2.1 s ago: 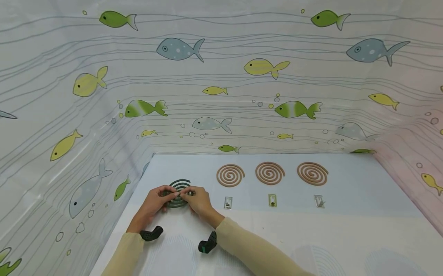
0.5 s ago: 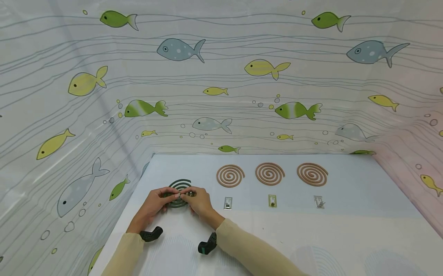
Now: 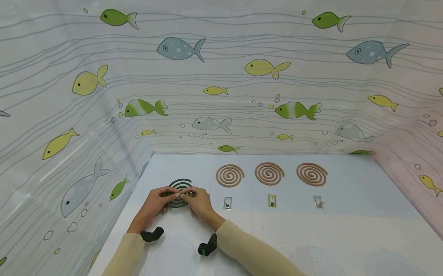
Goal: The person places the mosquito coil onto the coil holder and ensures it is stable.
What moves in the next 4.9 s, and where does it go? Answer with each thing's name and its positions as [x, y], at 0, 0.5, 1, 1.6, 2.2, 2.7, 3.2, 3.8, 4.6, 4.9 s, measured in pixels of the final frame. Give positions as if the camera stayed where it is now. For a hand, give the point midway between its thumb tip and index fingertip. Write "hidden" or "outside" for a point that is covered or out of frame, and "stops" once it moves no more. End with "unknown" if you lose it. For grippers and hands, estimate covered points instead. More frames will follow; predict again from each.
left hand: [174, 195] [174, 196] [174, 195] [173, 194] [173, 194] [173, 194] [173, 192] [173, 186] [173, 194] [173, 194]
right hand: [175, 196] [176, 197] [175, 196] [174, 195] [175, 195] [175, 195] [175, 196] [180, 186] [179, 194] [179, 193]

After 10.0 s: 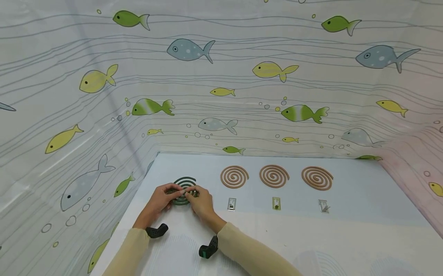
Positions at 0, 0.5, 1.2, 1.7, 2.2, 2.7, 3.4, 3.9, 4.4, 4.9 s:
right hand: [180, 193] [180, 194] [180, 195] [179, 194] [180, 194] [181, 193] [181, 195] [181, 194] [182, 192] [187, 185]

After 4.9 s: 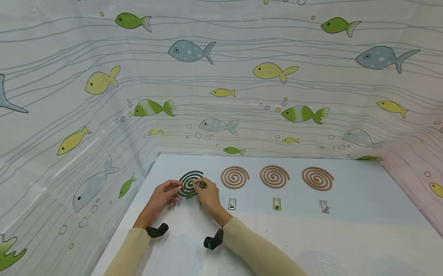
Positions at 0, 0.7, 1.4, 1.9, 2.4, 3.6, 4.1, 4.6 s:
dark green mosquito coil: [190, 185] [187, 190] stops
left hand: [177, 186] [180, 194] [180, 195] [180, 195] [180, 195] [177, 194] [174, 194] [169, 194]
right hand: [188, 185] [185, 193] [185, 194] [182, 194] [183, 193] [185, 194] [188, 193] [194, 187]

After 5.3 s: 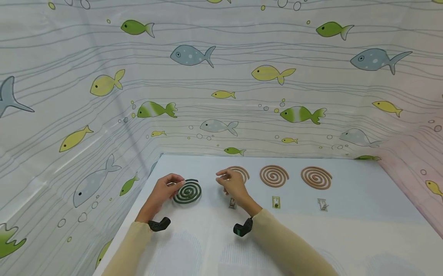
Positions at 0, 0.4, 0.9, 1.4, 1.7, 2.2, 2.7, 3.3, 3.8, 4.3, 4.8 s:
left hand: [179, 182] [194, 180] [212, 180] [219, 179] [222, 177] [221, 176] [220, 177] [223, 181] [223, 184] [224, 183] [223, 178]
right hand: [212, 178] [226, 176] [237, 176] [240, 175] [241, 176] [240, 177] [240, 177] [241, 178] [241, 178] [240, 177] [240, 174]

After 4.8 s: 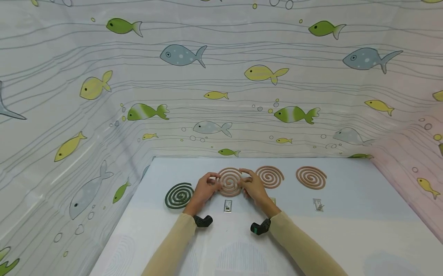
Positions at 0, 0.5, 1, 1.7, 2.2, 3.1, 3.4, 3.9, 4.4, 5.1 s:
brown mosquito coil: [230, 182] [230, 182] [229, 180] [228, 182] [227, 185] [227, 189] [228, 191] [229, 195] [229, 199] [229, 202]
left hand: [218, 181] [218, 179] [218, 181] [217, 182] [219, 184] [219, 189] [220, 192] [220, 195] [220, 200] [221, 203]
right hand: [235, 176] [236, 175] [232, 178] [229, 180] [230, 184] [228, 188] [228, 191] [230, 195] [229, 199] [229, 203]

